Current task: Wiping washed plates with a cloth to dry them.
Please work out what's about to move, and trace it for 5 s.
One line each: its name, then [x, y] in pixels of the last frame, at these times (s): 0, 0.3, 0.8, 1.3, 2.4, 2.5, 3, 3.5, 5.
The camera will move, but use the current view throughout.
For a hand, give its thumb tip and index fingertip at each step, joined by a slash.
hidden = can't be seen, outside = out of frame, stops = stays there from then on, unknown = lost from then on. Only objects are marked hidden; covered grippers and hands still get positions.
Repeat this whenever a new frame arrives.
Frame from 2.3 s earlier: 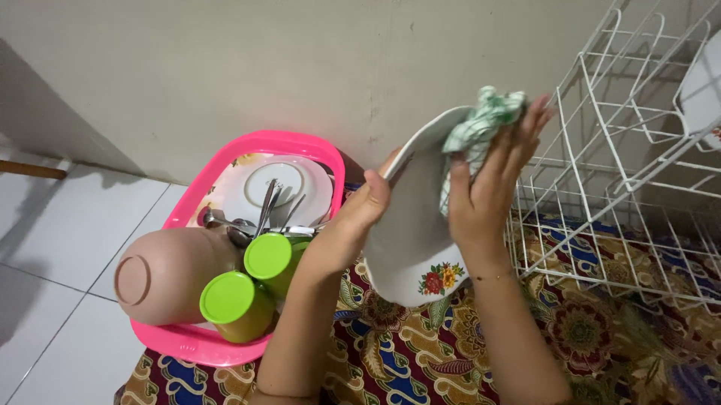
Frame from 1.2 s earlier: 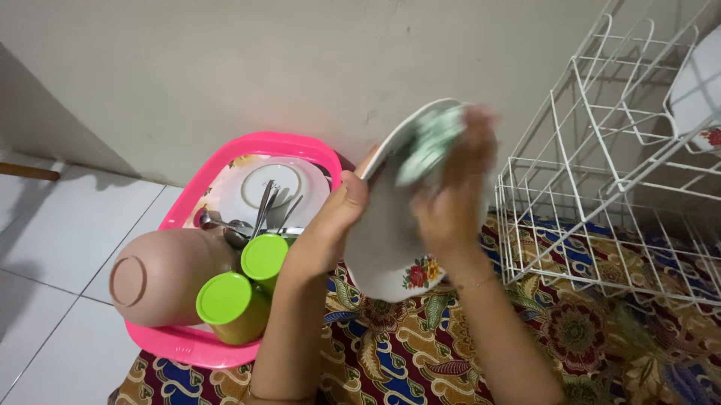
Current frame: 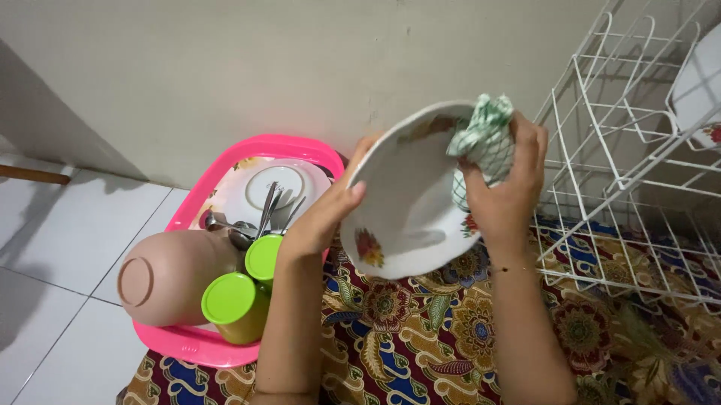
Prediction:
white floral deep plate: [419, 191] [423, 207] [431, 205] [436, 191] [438, 190] [433, 189] [431, 184] [429, 191] [372, 147]
green and white checked cloth: [482, 144] [468, 144] [454, 139] [397, 191] [426, 147] [457, 130] [381, 198] [428, 147] [364, 190]
left hand: [362, 188]/[388, 136] [368, 185]/[393, 148] [369, 192]/[418, 135] [368, 178]/[411, 126] [369, 171]/[413, 122] [375, 173]/[412, 123] [343, 163]/[394, 122] [367, 175]/[411, 122] [294, 163]/[328, 105]
right hand: [468, 156]/[516, 111] [456, 169]/[499, 117] [423, 175]/[471, 119] [389, 232]/[417, 147] [417, 182]/[442, 120] [441, 165]/[480, 112] [380, 229]/[382, 156] [416, 186]/[450, 124] [372, 228]/[381, 157]

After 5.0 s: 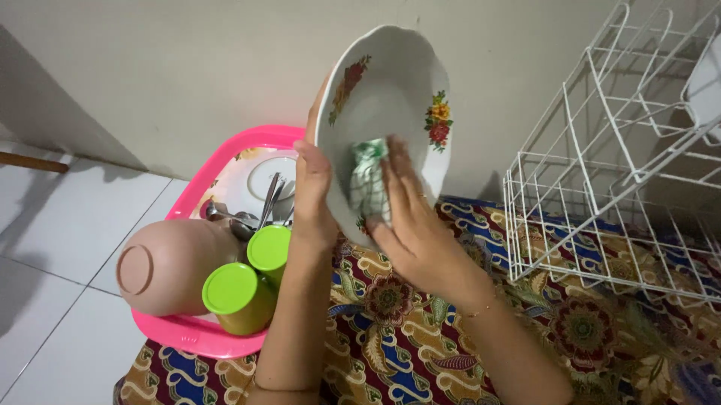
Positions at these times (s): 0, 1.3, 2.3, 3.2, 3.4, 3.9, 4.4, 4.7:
white floral deep plate: [383, 133] [445, 183] [436, 187] [441, 179] [391, 123] [456, 206] [390, 117] [454, 205]
green and white checked cloth: [371, 180] [397, 169] [491, 120] [492, 115] [404, 157] [477, 137] [372, 190] [419, 157]
left hand: [302, 146]/[336, 89] [346, 146]/[397, 126] [397, 193]/[423, 133] [428, 200]/[432, 125] [340, 179]/[343, 91] [415, 178]/[441, 123] [324, 176]/[333, 87] [379, 161]/[418, 140]
right hand: [378, 219]/[389, 146] [385, 207]/[411, 138] [456, 144]/[509, 104] [457, 143]/[502, 105] [396, 185]/[426, 124] [429, 174]/[454, 125] [382, 221]/[383, 151] [399, 204]/[422, 138]

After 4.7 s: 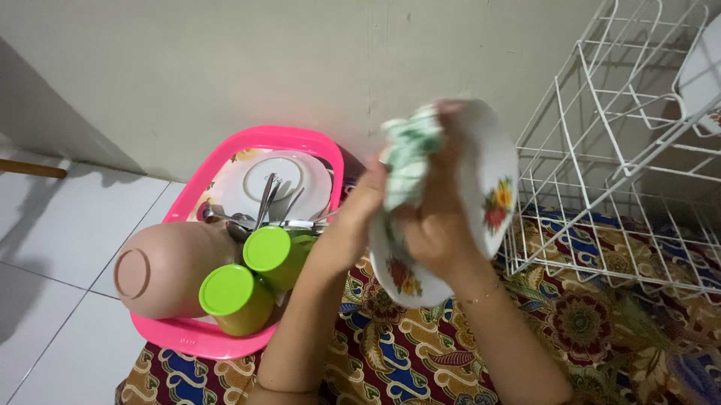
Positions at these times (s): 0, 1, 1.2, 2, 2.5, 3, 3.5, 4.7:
white floral deep plate: [445, 202] [443, 211] [422, 179] [429, 189] [367, 118] [432, 190] [379, 128] [444, 195]
green and white checked cloth: [410, 155] [478, 123] [465, 116] [403, 160] [373, 177] [474, 115] [356, 200] [493, 111]
left hand: [369, 160]/[409, 138] [409, 171]/[441, 122] [403, 181]/[411, 122] [361, 159]/[408, 110] [291, 154]/[309, 85] [411, 177]/[426, 122] [296, 159]/[318, 106] [413, 176]/[436, 122]
right hand: [392, 202]/[412, 136] [428, 162]/[472, 107] [439, 141]/[493, 104] [381, 202]/[410, 138] [389, 206]/[385, 143] [440, 141]/[484, 98] [380, 236]/[361, 166] [444, 148]/[488, 107]

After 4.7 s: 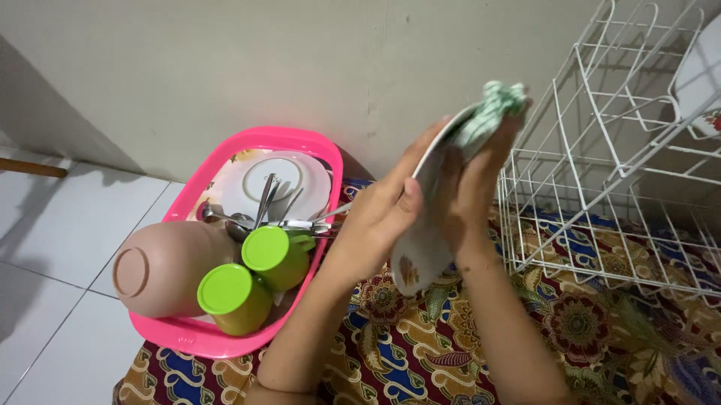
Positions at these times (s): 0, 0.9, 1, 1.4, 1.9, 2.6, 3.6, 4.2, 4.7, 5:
white floral deep plate: [442, 197] [441, 172] [433, 166] [423, 165] [454, 130] [428, 175] [432, 191] [465, 136] [434, 176] [431, 164]
green and white checked cloth: [491, 115] [430, 129] [389, 160] [396, 156] [476, 133] [417, 135] [488, 117] [495, 126] [515, 121] [433, 135]
left hand: [411, 177]/[434, 125] [373, 169]/[404, 107] [357, 160]/[392, 107] [362, 165]/[391, 106] [399, 232]/[410, 133] [366, 162]/[397, 128] [401, 182]/[431, 126] [429, 260]/[438, 140] [372, 191]/[383, 140] [352, 155]/[398, 112]
right hand: [443, 151]/[485, 110] [419, 171]/[454, 120] [389, 199]/[408, 135] [385, 189]/[415, 127] [450, 139]/[498, 112] [413, 168]/[458, 112] [449, 148]/[512, 118] [448, 149]/[492, 115] [485, 141]/[550, 84] [406, 201]/[438, 131]

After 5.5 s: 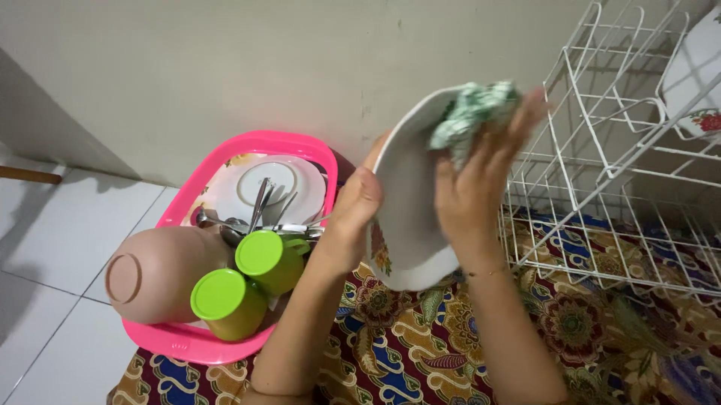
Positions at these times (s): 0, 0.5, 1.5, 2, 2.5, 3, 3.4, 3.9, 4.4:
white floral deep plate: [426, 189] [416, 205] [400, 153] [460, 152] [429, 151] [407, 144] [426, 189] [423, 190] [429, 222]
green and white checked cloth: [473, 118] [470, 119] [349, 210] [520, 113] [501, 132] [345, 197] [483, 108] [482, 115] [465, 137]
left hand: [368, 171]/[409, 132] [355, 169]/[395, 138] [306, 162]/[341, 139] [416, 252]/[440, 135] [359, 206]/[367, 125] [333, 162]/[362, 138] [387, 173]/[425, 121] [357, 169]/[398, 130] [389, 172]/[420, 156]
right hand: [444, 153]/[497, 103] [432, 152]/[459, 105] [344, 252]/[334, 173] [457, 148]/[483, 117] [472, 136]/[525, 116] [366, 232]/[370, 151] [450, 136]/[498, 99] [458, 148]/[510, 104] [432, 159]/[496, 115]

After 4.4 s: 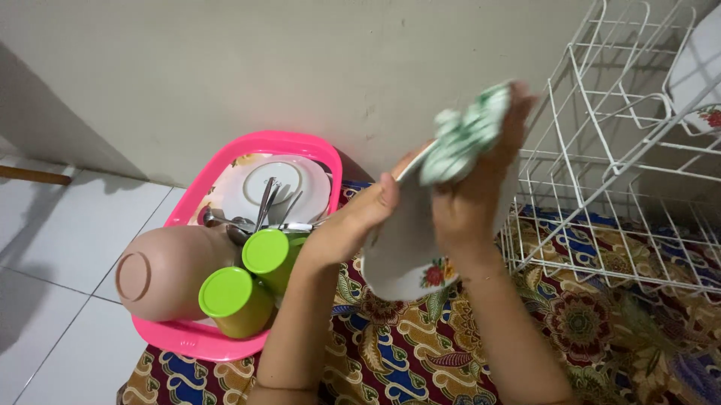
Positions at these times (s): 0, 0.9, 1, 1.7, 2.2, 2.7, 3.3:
white floral deep plate: [430, 219] [435, 186] [416, 162] [432, 220] [434, 146] [416, 202] [439, 153]
green and white checked cloth: [465, 135] [482, 110] [454, 118] [473, 140] [494, 149] [478, 168] [531, 146]
left hand: [389, 170]/[422, 154] [390, 197]/[424, 124] [378, 188]/[392, 116] [399, 192]/[445, 138] [358, 219]/[381, 130] [393, 181]/[402, 159] [375, 155]/[368, 127]
right hand: [433, 157]/[496, 112] [448, 132]/[503, 116] [431, 158]/[472, 100] [440, 148]/[483, 106] [463, 144]/[472, 152] [453, 161]/[478, 147] [493, 139]/[520, 123]

